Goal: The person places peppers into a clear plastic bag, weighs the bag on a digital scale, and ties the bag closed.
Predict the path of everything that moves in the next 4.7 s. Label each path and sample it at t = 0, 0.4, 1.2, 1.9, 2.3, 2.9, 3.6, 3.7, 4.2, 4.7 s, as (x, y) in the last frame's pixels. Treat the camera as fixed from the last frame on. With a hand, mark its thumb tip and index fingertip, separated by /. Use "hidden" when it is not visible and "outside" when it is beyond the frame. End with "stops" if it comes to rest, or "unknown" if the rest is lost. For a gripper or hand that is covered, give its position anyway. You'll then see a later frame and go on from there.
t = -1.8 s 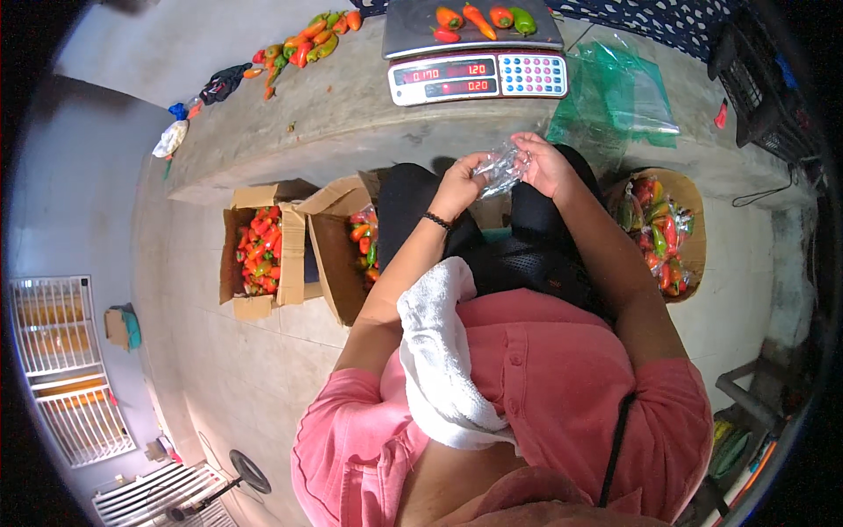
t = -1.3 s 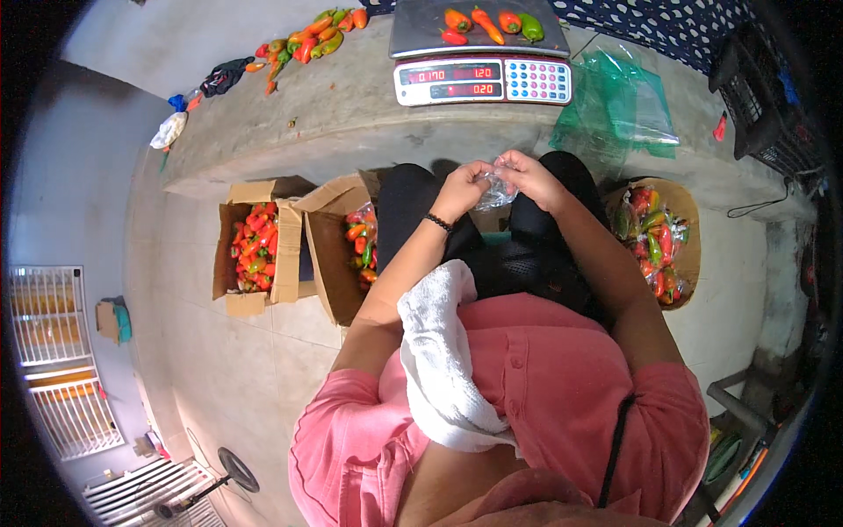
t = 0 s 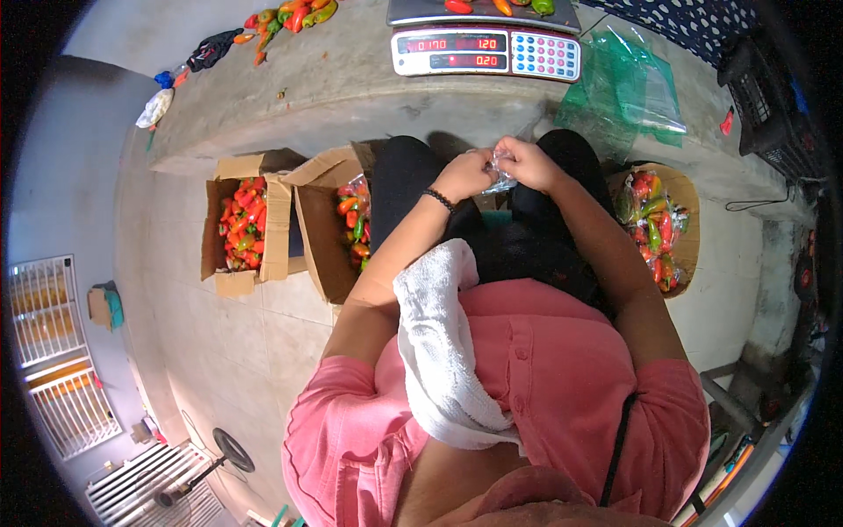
clear plastic bag: (499, 175) (501, 179) (503, 181) (501, 161) (486, 152) (493, 150) (502, 151) (493, 156) (504, 157) (496, 173)
left hand: (493, 176)/(493, 164) (496, 178)/(493, 168) (500, 184)/(494, 174) (493, 150)/(494, 150) (472, 133)/(475, 126) (479, 136)/(482, 132) (489, 147)/(489, 146) (481, 142)/(482, 140) (495, 159)/(495, 158) (492, 159)/(495, 157)
right hand: (495, 163)/(497, 157) (495, 165)/(499, 159) (498, 168)/(503, 162) (509, 141)/(505, 140) (497, 151)/(495, 152) (508, 145)/(503, 141) (512, 131)/(504, 133) (503, 143)/(497, 145) (514, 132)/(507, 134) (495, 155)/(492, 158)

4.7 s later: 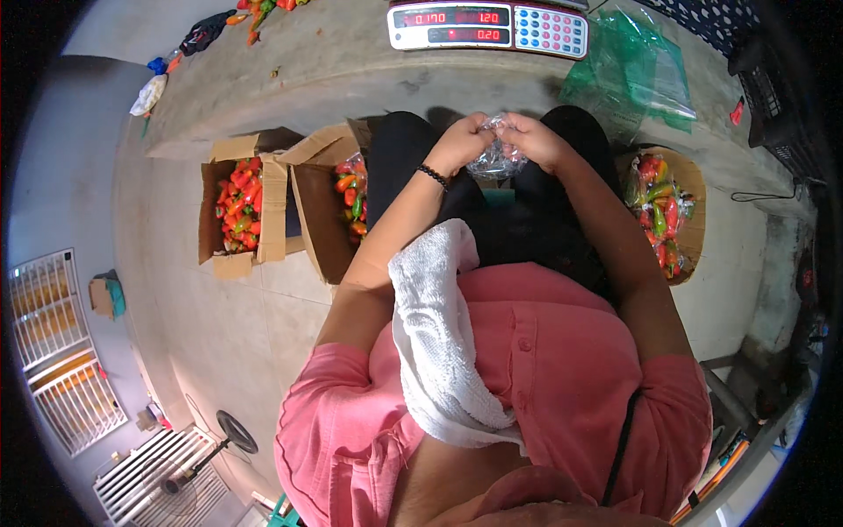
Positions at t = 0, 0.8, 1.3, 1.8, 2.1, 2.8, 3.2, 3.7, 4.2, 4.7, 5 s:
clear plastic bag: (498, 150) (501, 158) (506, 165) (502, 137) (490, 133) (506, 136) (491, 131) (488, 131) (496, 132) (497, 137) (506, 140)
left hand: (493, 136)/(497, 134) (493, 144)/(494, 135) (499, 155)/(493, 138) (490, 120)/(497, 114) (478, 112)/(480, 109) (494, 126)/(495, 129) (473, 112)/(479, 105) (471, 111)/(475, 105) (478, 116)/(483, 114) (486, 120)/(488, 120) (495, 135)/(497, 132)
right hand: (496, 132)/(493, 135) (497, 139)/(497, 145) (499, 142)/(494, 138) (514, 111)/(505, 114) (499, 127)/(495, 126) (518, 111)/(506, 107) (514, 106)/(504, 109) (504, 118)/(496, 117) (510, 111)/(502, 107) (502, 124)/(493, 121) (503, 122)/(495, 119)

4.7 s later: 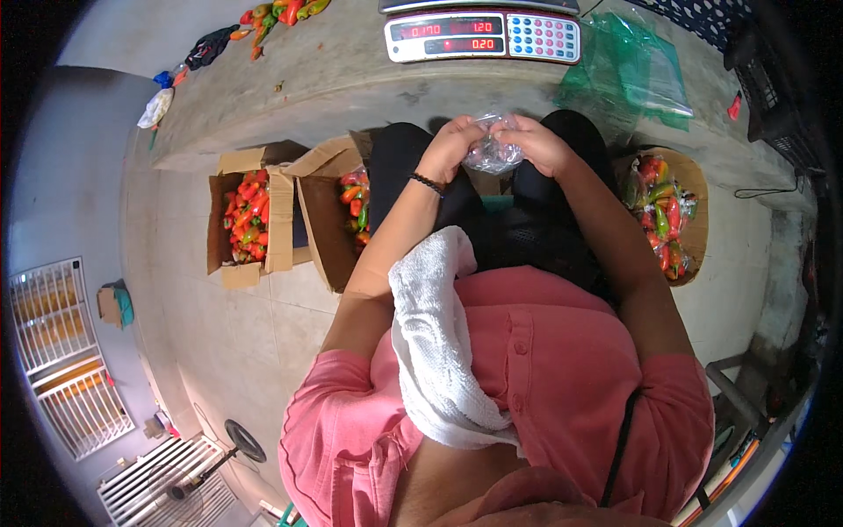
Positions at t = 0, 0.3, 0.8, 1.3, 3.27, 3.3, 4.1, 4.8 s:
clear plastic bag: (494, 145) (502, 148) (497, 158) (502, 162) (489, 141) (489, 141) (493, 144) (492, 162)
left hand: (482, 128)/(484, 129) (492, 143)/(494, 140) (487, 156)/(493, 144) (492, 157)/(493, 148) (467, 121)/(467, 99) (467, 121)/(467, 101) (479, 131)/(481, 112) (488, 138)/(491, 135)
right hand: (497, 132)/(489, 130) (499, 130)/(491, 127) (491, 149)/(487, 145) (495, 152)/(496, 150) (511, 135)/(499, 127) (506, 141)/(493, 133) (504, 133)/(491, 120) (494, 161)/(484, 148)

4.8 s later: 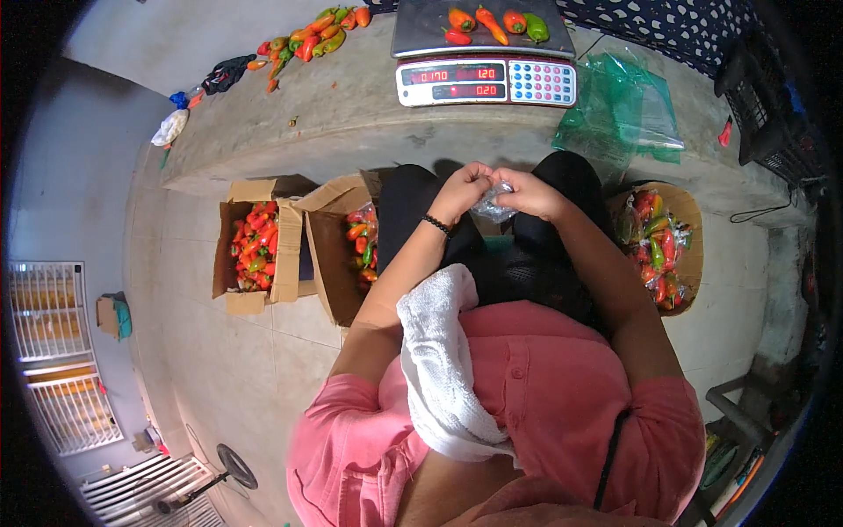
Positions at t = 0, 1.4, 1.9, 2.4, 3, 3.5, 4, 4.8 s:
clear plastic bag: (494, 203) (498, 208) (498, 209) (498, 210) (498, 210) (499, 212) (501, 214) (501, 224)
left hand: (490, 180)/(493, 177) (495, 190)/(494, 186) (495, 192)/(495, 189) stops

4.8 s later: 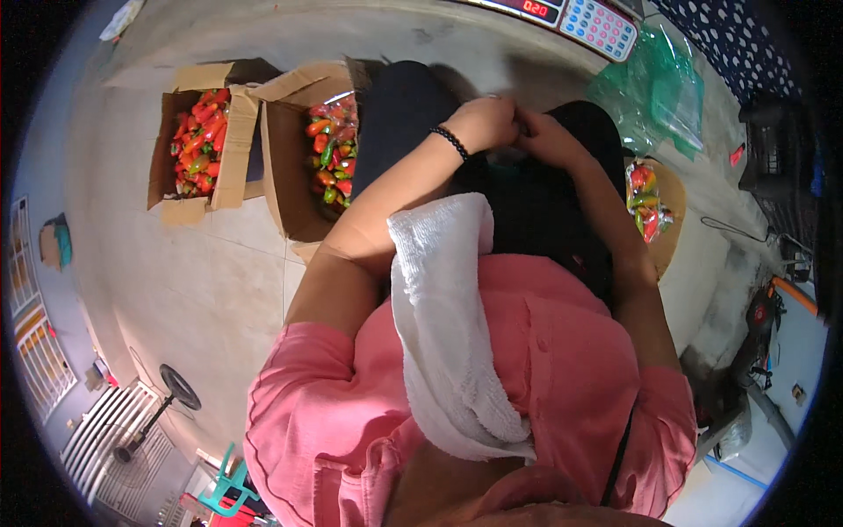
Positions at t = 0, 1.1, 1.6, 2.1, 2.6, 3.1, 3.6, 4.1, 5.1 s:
clear plastic bag: (507, 154) (525, 94) (521, 100) (539, 99) (533, 96) (525, 88) (536, 107) (497, 173) (529, 150)
green pepper: hidden outside outside outside (599, 0) (562, 28) (521, 63) (469, 156) hidden
red-orange pepper with green stem: hidden outside outside outside outside outside (559, 45) (531, 124) (654, 158)
long orange pepper: hidden outside outside outside outside outside (525, 54) (495, 141) (557, 165)
left hand: (509, 124)/(502, 114) (511, 95)/(511, 81) (503, 94)/(507, 78) (504, 94)/(528, 82) (497, 96)/(518, 76) (496, 89)/(507, 64) (504, 97)/(519, 71) (459, 161)/(472, 126) (486, 156)/(531, 95)
right hand: (508, 137)/(501, 113) (536, 103)/(532, 82) (536, 94)/(547, 71) (558, 99)/(547, 81) outside outside (559, 74)/(531, 24) (518, 154)/(489, 94) (585, 136)/(576, 72)

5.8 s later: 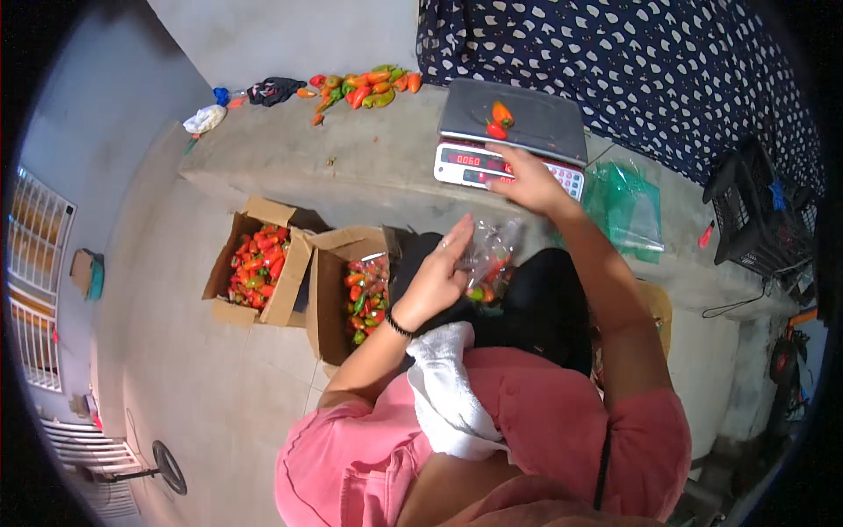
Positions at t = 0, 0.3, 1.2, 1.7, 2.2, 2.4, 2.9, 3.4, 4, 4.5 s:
clear plastic bag: (489, 261) (476, 255) (487, 272) (490, 275) (507, 235) (507, 246) (543, 274) (545, 293) (550, 320) (581, 364)
green pepper: (477, 292) (469, 288) (471, 278) (482, 292) (507, 303) (485, 294) (540, 344) (542, 358) (536, 393) hidden
red-orange pepper with green stem: (495, 270) hidden hidden hidden (533, 264) (516, 274) (549, 298) (538, 324) (546, 358) hidden
short plump orange pepper: (502, 113) (501, 105) (509, 239) (510, 255) (510, 276) (491, 273) (547, 309) (550, 328) (539, 376) (580, 416)
small red pepper: (497, 130) (504, 152) (529, 256) (499, 245) (479, 283) (461, 274) (509, 341) (507, 352) (507, 354) hidden
left hand: (453, 272)/(472, 225) (434, 285)/(456, 234) (469, 243)/(495, 200) (479, 244)/(515, 202) (464, 221)/(482, 148) (479, 218)/(494, 164) (507, 219)/(518, 181) (517, 224)/(517, 214) (490, 287)/(534, 183) (547, 424)/(616, 340)
right hand: (496, 189)/(491, 149) (488, 135)/(486, 111) (528, 230)/(515, 227) (503, 232)/(504, 233) (534, 247)/(547, 228) (549, 240)/(549, 234) (604, 216)/(591, 209) (599, 245)/(605, 227) (604, 269)/(600, 272) (573, 198)/(592, 204)

